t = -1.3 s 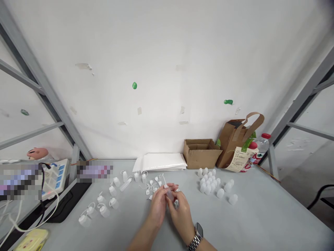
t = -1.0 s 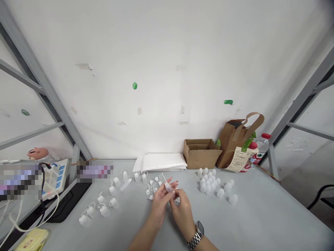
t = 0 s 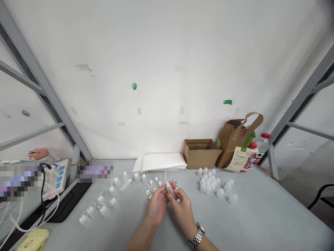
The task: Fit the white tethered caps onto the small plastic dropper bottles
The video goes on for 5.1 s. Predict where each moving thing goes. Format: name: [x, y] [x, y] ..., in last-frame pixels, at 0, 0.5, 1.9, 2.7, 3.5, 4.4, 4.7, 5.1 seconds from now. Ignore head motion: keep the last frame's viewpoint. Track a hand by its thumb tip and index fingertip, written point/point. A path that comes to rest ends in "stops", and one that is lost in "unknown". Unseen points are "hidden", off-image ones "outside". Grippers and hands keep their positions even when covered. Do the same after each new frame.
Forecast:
white tether strap with tip cover: [166, 177] [166, 175] [168, 175] [163, 183] [163, 183] [161, 179] [162, 181] [165, 190]
white nozzle cap: hidden hidden [159, 180] [164, 186] stops
left hand: [165, 186]/[171, 182] [166, 186]/[171, 181] [162, 182]/[161, 179] [163, 182]/[166, 182] [164, 183]/[167, 183] [165, 184]/[170, 182] stops
right hand: [168, 193]/[169, 194] [167, 193]/[168, 194] [174, 191]/[175, 190] [171, 196]/[170, 198] [171, 195]/[170, 197] [174, 191]/[172, 190] [172, 193]/[170, 190] [171, 188]/[169, 188]

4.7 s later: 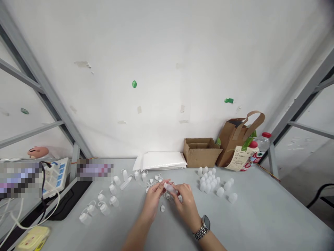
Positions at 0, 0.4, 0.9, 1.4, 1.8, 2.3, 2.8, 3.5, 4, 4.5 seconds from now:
white tether strap with tip cover: [162, 180] [165, 189] [160, 193] [170, 178] [167, 187] [165, 186] [158, 185] [159, 188] [159, 188] [160, 185]
left hand: [165, 181]/[170, 180] [166, 182]/[169, 178] [163, 180]/[167, 180] [163, 180]/[167, 181] [165, 181]/[170, 183] [168, 188]/[168, 190] [156, 178]/[157, 174] [159, 179]/[161, 176] [160, 179]/[162, 178] [159, 178]/[164, 177]
right hand: [172, 192]/[170, 189] [171, 187]/[169, 187] [167, 192]/[169, 191] [169, 191]/[169, 190] [174, 186]/[172, 198] [178, 183]/[177, 194] [173, 189]/[173, 197] stops

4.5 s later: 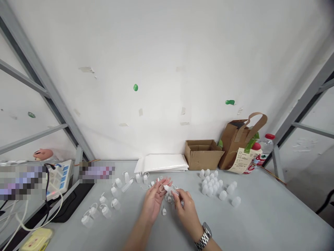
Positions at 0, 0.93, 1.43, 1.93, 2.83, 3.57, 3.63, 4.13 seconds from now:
small translucent dropper bottle: [171, 191] [140, 192] [125, 192] stops
white tether strap with tip cover: [161, 188] hidden hidden [123, 187] stops
white nozzle cap: [166, 188] hidden hidden [124, 190] stops
small translucent dropper bottle: [223, 195] [223, 195] [223, 195] [223, 195] [223, 196] [176, 178] [173, 181] [165, 189]
white tether strap with tip cover: hidden hidden hidden hidden [164, 188] [160, 183] stops
left hand: [160, 181]/[165, 179] [159, 204]/[160, 194] [152, 204]/[155, 196] [161, 198]/[164, 189] [165, 190]/[166, 190] [161, 182]/[160, 183] [159, 181]/[159, 180] [161, 182]/[163, 181]
right hand: [174, 194]/[172, 199] [153, 188]/[155, 193] [125, 197]/[126, 198] [168, 199]/[165, 192] [220, 195]/[222, 193] [174, 178]/[174, 180] [171, 181]/[171, 182] [163, 191]/[163, 191]

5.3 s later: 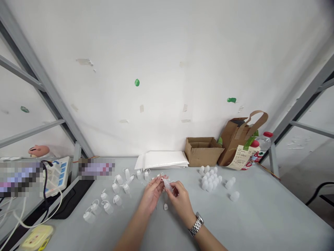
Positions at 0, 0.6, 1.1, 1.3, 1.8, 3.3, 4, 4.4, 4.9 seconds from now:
left hand: [162, 178]/[162, 177] [164, 181]/[167, 177] [165, 182]/[168, 178] [164, 182]/[169, 178] [166, 181]/[170, 176] [165, 183]/[171, 179] [165, 181]/[168, 180] [165, 181]/[167, 182] [165, 180]/[169, 179]

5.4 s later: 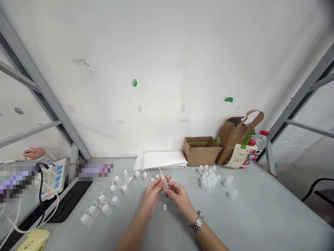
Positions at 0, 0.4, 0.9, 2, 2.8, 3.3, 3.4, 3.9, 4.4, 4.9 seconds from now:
white nozzle cap: [165, 207] [165, 207] [165, 207] [157, 178] [160, 183] [162, 181] [161, 181] [162, 181] [162, 182] [164, 182]
left hand: [165, 180]/[167, 175] [164, 181]/[168, 176] [164, 180]/[168, 177] [158, 176]/[160, 177] [160, 178]/[164, 177] [160, 179]/[163, 177] [160, 179]/[163, 176] [160, 178]/[162, 176] [160, 180]/[161, 178] [162, 180]/[164, 177]
right hand: [164, 188]/[163, 186] [165, 189]/[167, 189] [166, 187]/[168, 189] [167, 186]/[162, 192] [163, 191]/[163, 190] [169, 182]/[166, 192] [168, 183]/[166, 187] [166, 185]/[165, 188] [164, 187]/[164, 189] [169, 184]/[166, 191]

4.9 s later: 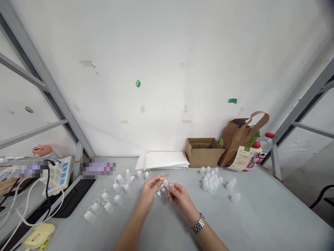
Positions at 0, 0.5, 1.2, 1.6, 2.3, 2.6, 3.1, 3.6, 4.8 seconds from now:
small translucent dropper bottle: [168, 186] [167, 185] [166, 187] [166, 186] [165, 188] [164, 190] [164, 190] [164, 191] [162, 172]
white tether strap with tip cover: [163, 177] [160, 172] [159, 173] [159, 177] [157, 176] [155, 181] [155, 181] [158, 182] [160, 161]
white nozzle cap: [165, 183] [165, 179] [163, 181] [164, 180] [162, 181] [160, 184] [160, 184] [161, 185] [161, 167]
left hand: [163, 181]/[165, 177] [166, 183]/[168, 175] [160, 178]/[162, 174] [158, 178]/[158, 176] [153, 175]/[152, 172] [155, 176]/[156, 175] [157, 177]/[157, 176] [159, 178]/[161, 179] [170, 187]/[172, 180]
right hand: [170, 185]/[167, 191] [167, 189]/[166, 185] [165, 191]/[166, 191] [166, 190]/[166, 191] [166, 191]/[166, 191] [165, 194]/[164, 193] [164, 194]/[164, 193] [165, 195]/[165, 197] [161, 177]/[161, 176]

